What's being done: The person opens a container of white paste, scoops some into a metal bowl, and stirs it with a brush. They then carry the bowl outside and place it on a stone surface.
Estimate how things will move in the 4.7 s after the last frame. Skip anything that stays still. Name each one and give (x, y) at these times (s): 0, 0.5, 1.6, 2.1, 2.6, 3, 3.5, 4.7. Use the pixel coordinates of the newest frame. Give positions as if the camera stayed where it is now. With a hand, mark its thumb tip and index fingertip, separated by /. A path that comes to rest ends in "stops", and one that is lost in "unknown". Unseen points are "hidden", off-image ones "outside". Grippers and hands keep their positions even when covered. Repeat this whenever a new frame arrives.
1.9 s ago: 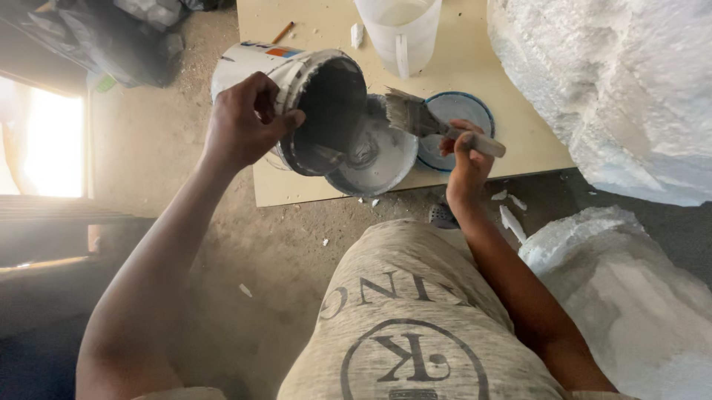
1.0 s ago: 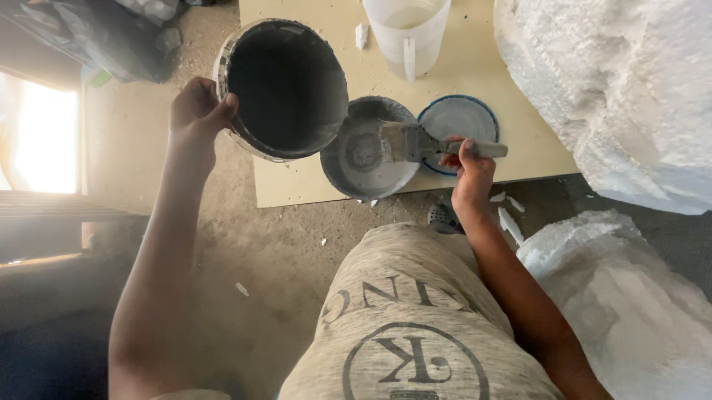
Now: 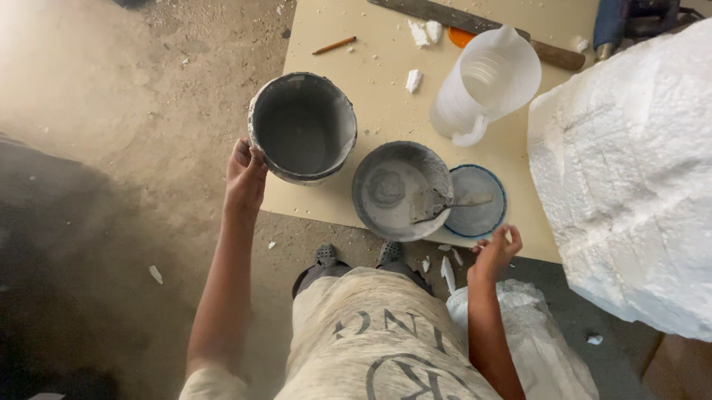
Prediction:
blue plastic lid: (473, 201) (473, 201) (478, 203) (523, 230) (335, 119) (311, 117) (320, 118) (314, 121)
left hand: (255, 135)/(261, 132) (242, 141)/(273, 138) (217, 201)/(240, 193) (230, 192)/(252, 187) (221, 200)/(242, 192) (193, 228)/(216, 217) (274, 79)/(268, 102) (268, 96)/(253, 103)
right hand: (505, 221)/(509, 219) (500, 215)/(501, 218) (524, 188)/(509, 193) (555, 240)/(562, 228) (367, 158)/(366, 149) (337, 157)/(330, 149) (335, 54)/(353, 54) (351, 80)/(396, 75)

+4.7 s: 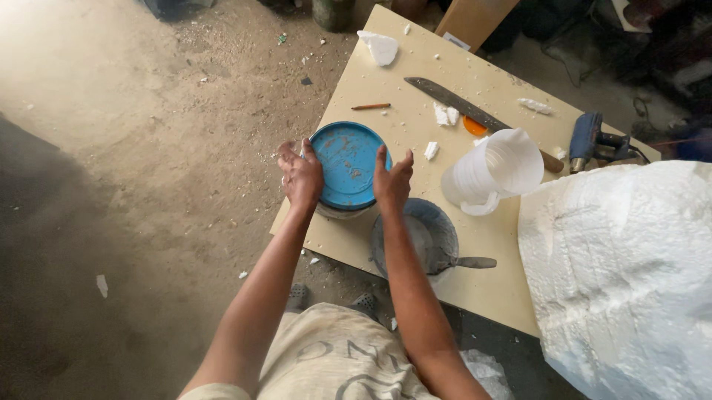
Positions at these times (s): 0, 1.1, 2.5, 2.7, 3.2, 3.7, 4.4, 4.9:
paste-covered paintbrush: (454, 262) (454, 262) (454, 262) (454, 262) (127, 177) (13, 57) outside outside
gray metal bowl: (415, 242) (415, 242) (282, 268) (231, 263) (114, 215) (27, 75) outside outside
left hand: (306, 134)/(285, 136) (237, 167)/(226, 149) (217, 296)/(246, 277) (169, 292)/(201, 271) (82, 263)/(121, 246) (7, 147)/(47, 138) outside outside
right hand: (380, 138)/(415, 142) (408, 273)/(407, 258) (338, 256)/(338, 258) (306, 241)/(305, 240) (162, 180)/(156, 168) (77, 72)/(53, 62) outside outside

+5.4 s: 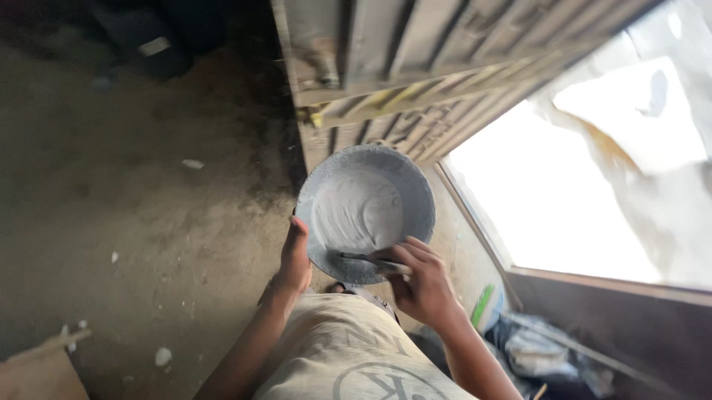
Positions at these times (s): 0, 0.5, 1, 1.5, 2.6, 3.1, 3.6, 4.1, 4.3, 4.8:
paste-covered paintbrush: (369, 260) (314, 189) (279, 247) (218, 226) (254, 207) (189, 207) (151, 198) (192, 230) (179, 216) (164, 216)
gray metal bowl: (365, 213) (294, 220) (230, 228) (221, 222) (190, 212) (170, 212) (108, 242) (87, 252) (101, 241) (108, 250)
left hand: (294, 222)/(305, 210) (226, 257)/(234, 233) (172, 278)/(177, 253) (166, 278)/(177, 253) (147, 279)/(154, 251) (119, 275)/(126, 250) (62, 326)/(71, 298) (39, 340)/(64, 304) (54, 331)/(68, 302) (73, 339)/(83, 307)
right hand: (393, 273)/(379, 261) (308, 220)/(291, 213) (252, 262)/(239, 261) (201, 245)/(172, 247) (216, 221)/(203, 226) (142, 221)/(111, 232) (101, 206)/(93, 220) (130, 239)/(115, 253) (127, 229)/(115, 240) (111, 236)/(81, 247)

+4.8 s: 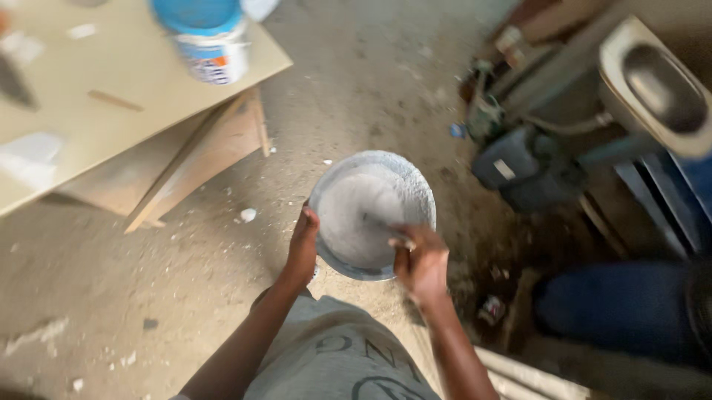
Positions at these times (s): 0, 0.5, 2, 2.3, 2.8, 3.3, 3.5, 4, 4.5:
paste-covered paintbrush: (387, 231) (351, 177) (69, 194) stops
gray metal bowl: (372, 216) (330, 203) (138, 150) (150, 179) (159, 203) (175, 204) (177, 203) (175, 188) (210, 227)
translucent plastic pitcher: outside outside outside outside outside (125, 8) (128, 11) outside outside
left hand: (306, 212)/(317, 198) (266, 217)/(275, 207) (204, 195)/(177, 198) (217, 214)/(193, 228) (226, 237)/(201, 256) (242, 236)/(218, 256) (243, 236)/(219, 252) (240, 230)/(214, 242) (277, 253)/(254, 264)
right hand: (405, 241)/(395, 224) (349, 176)/(358, 171) outside outside outside outside outside outside outside

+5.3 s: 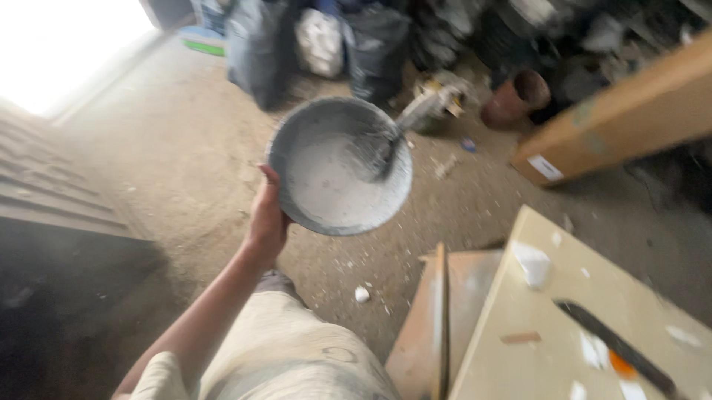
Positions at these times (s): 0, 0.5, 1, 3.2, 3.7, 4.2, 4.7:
paste-covered paintbrush: (395, 132) (275, 71) outside outside outside outside outside
gray metal bowl: (339, 166) (249, 119) (104, 38) outside outside outside outside
left hand: (261, 168)/(290, 160) (169, 115)/(198, 115) (29, 65)/(64, 69) outside outside outside outside
right hand: (583, 349)/(601, 338) (315, 58)/(315, 51) outside outside outside outside outside

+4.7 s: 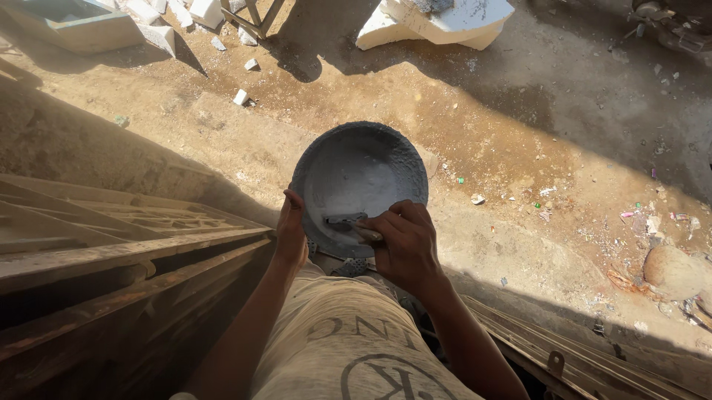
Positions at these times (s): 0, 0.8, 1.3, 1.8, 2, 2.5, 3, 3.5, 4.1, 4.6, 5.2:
paste-covered paintbrush: (354, 227) (389, 177) (412, 140) (369, 74) (347, 52) outside outside outside outside outside outside
gray metal bowl: (358, 190) (363, 180) (385, 116) (345, 82) (322, 68) outside outside outside outside outside outside
left hand: (287, 193)/(306, 180) (293, 186)/(317, 176) (322, 99)/(344, 106) (294, 62)/(311, 72) (274, 56)/(289, 67) outside/(289, 2) outside outside outside outside outside
right hand: (372, 234)/(362, 223) (404, 193)/(398, 183) (425, 140)/(426, 133) (377, 69)/(379, 59) (355, 47)/(356, 39) outside outside outside outside outside outside

